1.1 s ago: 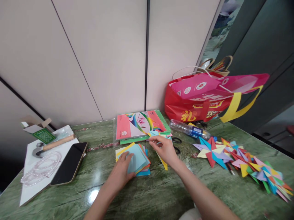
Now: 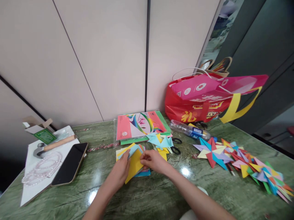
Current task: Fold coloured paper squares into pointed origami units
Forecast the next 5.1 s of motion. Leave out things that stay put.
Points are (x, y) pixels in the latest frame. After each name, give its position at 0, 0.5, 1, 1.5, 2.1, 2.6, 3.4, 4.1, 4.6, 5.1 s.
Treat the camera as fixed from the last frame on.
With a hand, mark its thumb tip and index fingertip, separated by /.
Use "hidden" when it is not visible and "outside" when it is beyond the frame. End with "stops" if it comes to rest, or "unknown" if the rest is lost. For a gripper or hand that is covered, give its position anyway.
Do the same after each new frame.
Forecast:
yellow paper square: (135, 163) (142, 145) (129, 148) (130, 148) (135, 152) (135, 155) (135, 157) (136, 158) stops
light blue paper square: (133, 150) (131, 148) (134, 167) stops
left hand: (130, 159)/(132, 150) (128, 160)/(133, 151) (135, 158)/(121, 137) (132, 158)/(128, 144) (131, 154)/(125, 140) (131, 153)/(129, 147) (132, 154)/(129, 149) (134, 155)/(132, 150) (134, 155)/(132, 151) (135, 156)/(134, 152)
right hand: (141, 162)/(141, 162) (151, 143)/(150, 142) (140, 155)/(141, 150) (140, 159)/(143, 156) (141, 153)/(143, 148) (139, 156)/(139, 149) (139, 155)/(139, 150) (139, 154)/(138, 152) (140, 153)/(138, 151) (140, 154)/(139, 155)

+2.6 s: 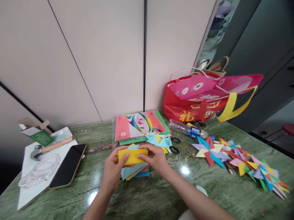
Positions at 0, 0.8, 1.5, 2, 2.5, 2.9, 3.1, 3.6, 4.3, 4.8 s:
left hand: (130, 154)/(128, 148) (130, 155)/(128, 150) (132, 156)/(130, 151) (132, 156)/(131, 151) (134, 157)/(132, 153) (129, 155)/(130, 149) (129, 155)/(131, 151) (138, 159)/(136, 154) (142, 161)/(144, 163) (137, 159)/(137, 156)
right hand: (137, 157)/(137, 150) (138, 155)/(138, 151) (138, 155)/(137, 152) (138, 154)/(136, 152) (138, 155)/(138, 156) (139, 155)/(138, 155) (139, 154)/(138, 155) (140, 152)/(140, 153) stops

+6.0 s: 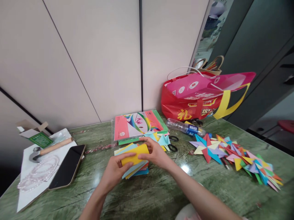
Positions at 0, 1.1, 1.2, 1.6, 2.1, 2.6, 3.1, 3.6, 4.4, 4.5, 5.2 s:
yellow paper square: (135, 155) (134, 152) (134, 152) (135, 154) (135, 154) (132, 152) (133, 156) (138, 149) stops
left hand: (135, 163)/(137, 155) (134, 161)/(134, 151) (134, 160)/(134, 151) (136, 161)/(135, 153) (136, 161)/(136, 153) (133, 159)/(132, 150) (135, 163)/(134, 154) (127, 158)/(126, 156) (130, 154)/(130, 151) (129, 153)/(129, 150) (130, 152)/(133, 151)
right hand: (138, 158)/(139, 142) (140, 157)/(139, 150) (140, 157)/(140, 151) (138, 161)/(138, 150) (140, 162)/(139, 149) (147, 150)/(148, 142) (137, 160)/(138, 157) (142, 154)/(142, 149) (143, 152)/(141, 145) (143, 152)/(141, 142) (144, 150)/(139, 142)

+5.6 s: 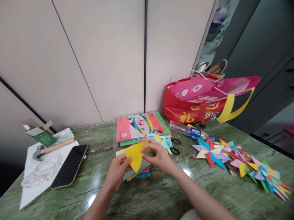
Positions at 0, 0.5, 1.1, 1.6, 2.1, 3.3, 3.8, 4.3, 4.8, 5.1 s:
yellow paper square: (136, 155) (135, 149) (138, 151) (138, 153) (139, 152) (137, 156) (133, 149) (134, 148) (133, 147) (131, 146)
left hand: (135, 157)/(137, 152) (129, 151)/(131, 146) (133, 156)/(132, 144) (136, 157)/(131, 147) (137, 158)/(137, 149) (140, 166)/(142, 165) (137, 158)/(137, 152) (136, 157)/(136, 154) (135, 155)/(135, 150) (134, 154)/(132, 149)
right hand: (144, 156)/(141, 152) (137, 166)/(139, 162) (137, 161)/(140, 157) (138, 159)/(139, 146) (139, 159)/(140, 149) (140, 164)/(138, 154) (138, 161)/(139, 153) (137, 159)/(149, 136) (141, 157)/(146, 138) (140, 157)/(144, 139)

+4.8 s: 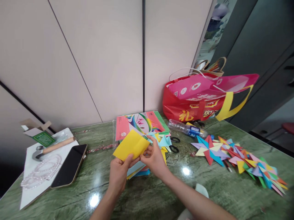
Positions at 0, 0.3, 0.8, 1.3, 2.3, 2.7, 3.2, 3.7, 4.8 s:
yellow paper square: (132, 146) (131, 146) (130, 148) (139, 154) (139, 152) (140, 151) (139, 151) (137, 153) (132, 146)
left hand: (134, 154)/(134, 149) (133, 153)/(132, 148) (133, 155)/(132, 151) (137, 158)/(136, 158) (137, 158)/(135, 162) (135, 157)/(134, 161) (136, 159)/(137, 162) (137, 163)/(140, 161) (136, 155)/(136, 151)
right hand: (140, 156)/(146, 137) (139, 155)/(143, 138) (143, 149)/(147, 144) (140, 153)/(138, 150) (138, 157)/(140, 148) (139, 156)/(140, 147) (139, 157)/(140, 147) (138, 160)/(138, 150) (138, 157)/(145, 139)

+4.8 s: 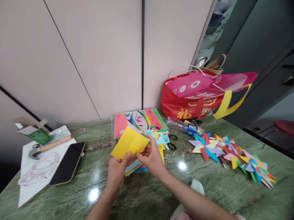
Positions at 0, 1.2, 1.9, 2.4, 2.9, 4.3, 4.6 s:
yellow paper square: (130, 144) (127, 143) (130, 146) (140, 165) (139, 173) (134, 170) (137, 169)
left hand: (134, 153)/(135, 150) (129, 151)/(129, 147) (131, 154)/(131, 155) (137, 167)/(136, 169) (134, 159)/(134, 163) (133, 154)/(134, 160) (136, 159)/(136, 160)
right hand: (136, 155)/(144, 137) (138, 154)/(136, 145) (136, 159)/(139, 141) (138, 154)/(138, 150) (136, 153)/(138, 155) (135, 156)/(138, 155) (137, 155)/(138, 152)

